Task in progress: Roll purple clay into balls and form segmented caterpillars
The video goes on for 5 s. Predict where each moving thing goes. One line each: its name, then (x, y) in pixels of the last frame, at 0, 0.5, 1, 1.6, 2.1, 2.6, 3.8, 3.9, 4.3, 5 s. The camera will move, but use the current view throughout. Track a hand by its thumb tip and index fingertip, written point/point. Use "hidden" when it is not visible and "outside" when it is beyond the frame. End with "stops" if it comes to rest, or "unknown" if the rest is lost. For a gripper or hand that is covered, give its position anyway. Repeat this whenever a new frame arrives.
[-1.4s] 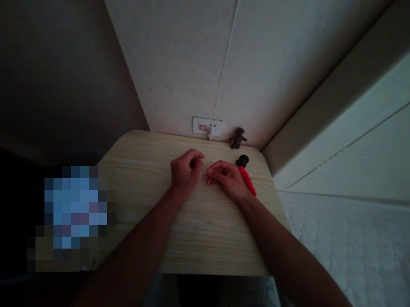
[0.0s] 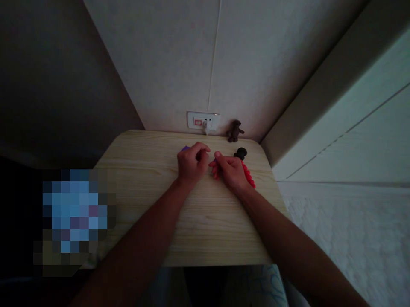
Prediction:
right hand: (214, 153)/(210, 166) (209, 161)/(205, 155) (211, 159)/(208, 162) (207, 165)/(210, 165) (207, 165)/(206, 161) (206, 168)/(206, 161) (206, 170)/(208, 164) (207, 167)/(207, 166) (208, 165)/(208, 159) (212, 162)/(212, 156)

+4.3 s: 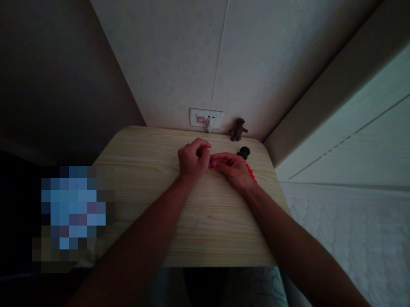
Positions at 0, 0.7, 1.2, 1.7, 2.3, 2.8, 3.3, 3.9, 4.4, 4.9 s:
small purple clay ball: (213, 162) (216, 158) (218, 161) (219, 158) (220, 154) (224, 151) hidden hidden hidden hidden
left hand: (203, 148)/(210, 149) (204, 149)/(211, 150) (197, 144)/(203, 144) (173, 140)/(175, 138) (217, 152)/(219, 155) (225, 154)/(227, 147) (216, 146)/(221, 142) (215, 144)/(218, 144) (219, 146)/(216, 147) (217, 148)/(221, 145)
right hand: (212, 163)/(211, 157) (215, 160)/(215, 154) (217, 161)/(216, 157) (214, 159)/(216, 160) (218, 155)/(220, 150) (227, 148)/(221, 156) (228, 148)/(218, 150) (228, 147)/(218, 152) (229, 147)/(219, 153) (227, 149)/(223, 143)

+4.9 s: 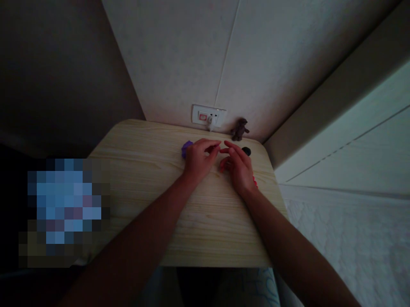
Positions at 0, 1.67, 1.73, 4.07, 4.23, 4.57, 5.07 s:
right hand: (229, 148)/(224, 142) (206, 159)/(200, 134) (207, 153)/(204, 128) (191, 148)/(185, 121) (190, 155)/(190, 128) (187, 157)/(179, 129) (185, 154)/(181, 128)

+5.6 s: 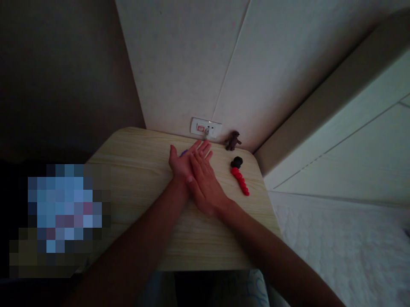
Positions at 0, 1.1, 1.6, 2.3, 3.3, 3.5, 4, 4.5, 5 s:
large purple clay lump: (184, 153) (184, 153) (184, 153) (184, 153) (189, 155) (189, 155) (192, 150) stops
left hand: (172, 144)/(200, 137) (199, 148)/(211, 152) (174, 142)/(177, 141) (174, 144)/(177, 144) (192, 153)/(187, 146) (193, 157)/(189, 148) (196, 147)/(195, 143) stops
right hand: (188, 179)/(188, 154) (220, 156)/(219, 153) (210, 165)/(211, 161) (213, 162)/(207, 164) (212, 162)/(209, 162) (215, 160)/(210, 163) (210, 163)/(207, 164) (207, 164)/(205, 169) (208, 164)/(207, 169)

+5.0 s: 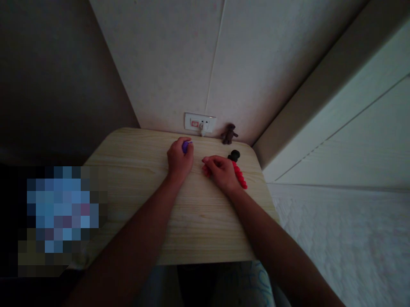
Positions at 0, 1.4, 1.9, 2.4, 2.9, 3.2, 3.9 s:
large purple clay lump: (186, 148) (188, 148) (195, 148) (201, 152) (203, 154) stops
left hand: (190, 144)/(192, 141) (193, 146)/(195, 143) (204, 146)/(206, 142) (209, 153)/(212, 148) (213, 155)/(216, 150) (212, 152)/(215, 150) (210, 150)/(213, 150)
right hand: (203, 159)/(202, 164) (203, 168)/(201, 163) (214, 154)/(214, 143) (209, 156)/(210, 152) stops

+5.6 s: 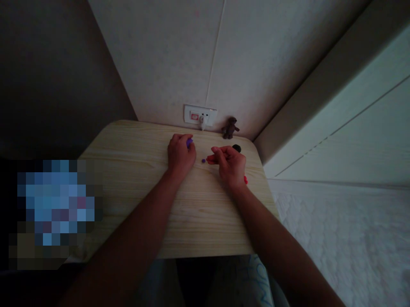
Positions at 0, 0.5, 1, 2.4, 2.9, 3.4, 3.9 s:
left hand: (192, 143)/(195, 137) (190, 144)/(192, 137) (190, 145)/(193, 137) (193, 144)/(194, 139) (191, 142)/(193, 138) (185, 136)/(190, 133) (199, 117)/(219, 115)
right hand: (213, 147)/(212, 152) (211, 150)/(212, 146) (208, 152)/(213, 153) (216, 145)/(213, 153) (211, 151)/(210, 146) (212, 149)/(211, 150) (206, 152)/(199, 136)

